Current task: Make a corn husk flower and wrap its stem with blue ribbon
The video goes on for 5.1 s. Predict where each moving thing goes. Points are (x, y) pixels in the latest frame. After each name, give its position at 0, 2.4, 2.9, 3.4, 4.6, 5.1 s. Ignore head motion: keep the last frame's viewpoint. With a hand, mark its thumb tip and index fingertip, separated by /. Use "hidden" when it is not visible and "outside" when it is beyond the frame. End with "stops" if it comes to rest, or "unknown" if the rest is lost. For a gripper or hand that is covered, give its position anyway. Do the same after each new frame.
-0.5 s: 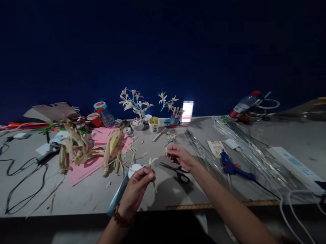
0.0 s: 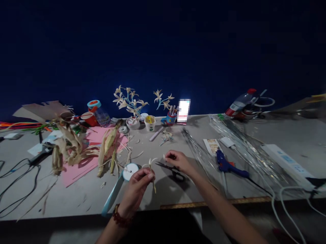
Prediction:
blue hot glue gun: (228, 166) (220, 176) (179, 183) (178, 181) (178, 183) (177, 183)
right hand: (163, 159)/(165, 160) (196, 181)/(198, 172) (173, 184)/(172, 183) (168, 180)/(175, 185) (168, 181)/(175, 186) (170, 183)/(174, 186)

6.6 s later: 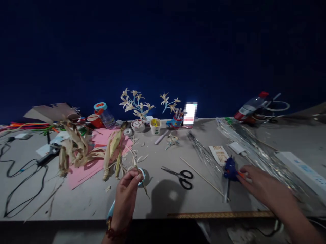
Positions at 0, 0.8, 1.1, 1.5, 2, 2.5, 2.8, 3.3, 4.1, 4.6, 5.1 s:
corn husk flower: (137, 166) (150, 183) (156, 192) (125, 170) (129, 169) (144, 164) (150, 167) (155, 169) (160, 171) stops
blue hot glue gun: (232, 171) (237, 177) stops
corn husk petal: hidden hidden hidden hidden hidden (155, 164) (159, 166) (158, 174) (164, 166) (164, 166) (166, 171)
left hand: (140, 174)/(138, 176) (150, 190)/(148, 194) (153, 196)/(151, 199) (127, 177)/(125, 181) (131, 178)/(128, 182) (148, 173)/(146, 175) (153, 176)/(151, 178) (157, 178)/(155, 180) (163, 182)/(159, 185) (163, 182)/(159, 184) (161, 182)/(158, 182)
right hand: (237, 172)/(238, 174) (158, 162)/(155, 161) (167, 165)/(166, 166) (160, 165)/(158, 164) (142, 148)/(141, 149) (156, 167)/(159, 166) (159, 168)/(163, 169) (162, 178)/(161, 174) (164, 172)/(164, 174) (164, 170)/(163, 172) (166, 174)/(165, 172)

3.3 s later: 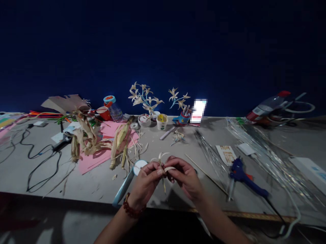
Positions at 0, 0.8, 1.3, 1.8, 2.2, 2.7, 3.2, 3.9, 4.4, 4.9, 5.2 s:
corn husk flower: (161, 162) (166, 164) (166, 165) (166, 164) (166, 171) (170, 178) (170, 179) (165, 167) (166, 168) (160, 163) (164, 167)
corn husk petal: (165, 167) (170, 160) (171, 159) (172, 164) (173, 167) (177, 177) (177, 177) (171, 163) (173, 165) (162, 170) (168, 171)
left hand: (163, 170)/(161, 172) (169, 174)/(165, 177) (169, 174)/(165, 176) (168, 174)/(164, 174) (168, 177)/(170, 177) (171, 181)/(175, 184) (169, 181)/(173, 182) (166, 176)/(164, 177) (167, 178)/(166, 178) (161, 171)/(161, 175) (165, 172)/(166, 175)
right hand: (168, 170)/(167, 167) (171, 165)/(170, 167) (171, 163)/(169, 165) (172, 167)/(172, 164) (171, 175)/(171, 174) (173, 179)/(173, 179) (172, 178)/(172, 180) (168, 172)/(167, 171) (168, 172)/(168, 173) (168, 180)/(168, 175) (169, 176)/(166, 174)

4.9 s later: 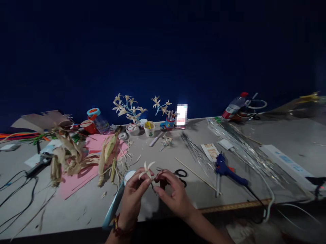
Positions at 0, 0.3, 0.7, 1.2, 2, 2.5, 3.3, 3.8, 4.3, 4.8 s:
corn husk flower: (147, 171) (152, 174) (153, 175) (150, 175) (150, 184) (152, 185) (152, 187) (153, 187) stops
corn husk petal: (150, 177) (156, 178) (159, 178) (156, 175) (155, 187) (157, 190) (155, 194) (156, 194) (156, 194) (156, 191)
corn husk petal: hidden hidden hidden hidden (134, 160) (134, 160) (136, 160) (147, 156) (147, 160) (147, 170)
left hand: (150, 179)/(150, 183) (153, 179)/(154, 181) (153, 180)/(154, 183) (151, 180)/(152, 182) (150, 188)/(149, 192) (152, 188)/(151, 192) (151, 190)/(152, 194) (154, 190)/(155, 195) (155, 191)/(155, 193) (154, 189)/(155, 192)
right hand: (157, 186)/(156, 181) (157, 182)/(155, 180) (157, 182)/(154, 184) (151, 185)/(152, 186) (163, 173)/(163, 176) (159, 171)/(156, 173) (141, 159)/(141, 160) (149, 160)/(149, 156) (151, 162)/(150, 159) (164, 171)/(162, 172)

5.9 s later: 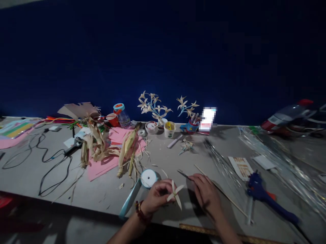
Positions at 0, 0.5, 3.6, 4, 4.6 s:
corn husk flower: (175, 194) (175, 194) (171, 167) stops
blue hot glue gun: (265, 197) (265, 197) (253, 221) (209, 209) (205, 206)
left hand: (176, 198)/(172, 200) (176, 198)/(172, 200) (174, 175)/(172, 176) (175, 175)/(172, 176) (175, 176)/(172, 180)
right hand: (195, 182)/(187, 178) (194, 180)/(188, 176) (229, 215)/(223, 210) (198, 207)/(198, 198) (196, 204)/(195, 198)

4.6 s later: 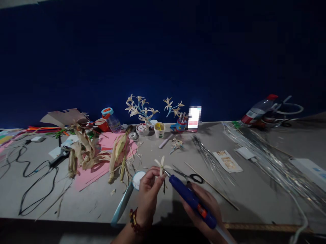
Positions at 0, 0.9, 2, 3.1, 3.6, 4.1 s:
corn husk flower: (161, 167) (161, 167) (159, 166) (158, 168) (141, 163) (138, 168)
blue hot glue gun: (192, 200) (189, 199) (188, 198) (192, 200) (222, 181) hidden
left hand: (163, 174)/(161, 179) (163, 174)/(160, 178) (162, 174)/(161, 176) (160, 175)/(158, 177) (146, 171)/(143, 172) (143, 175)/(140, 177)
right hand: (184, 199)/(183, 193) (184, 198)/(184, 188) (184, 198)/(184, 192) (184, 201)/(185, 199) (221, 187)/(216, 177) unknown

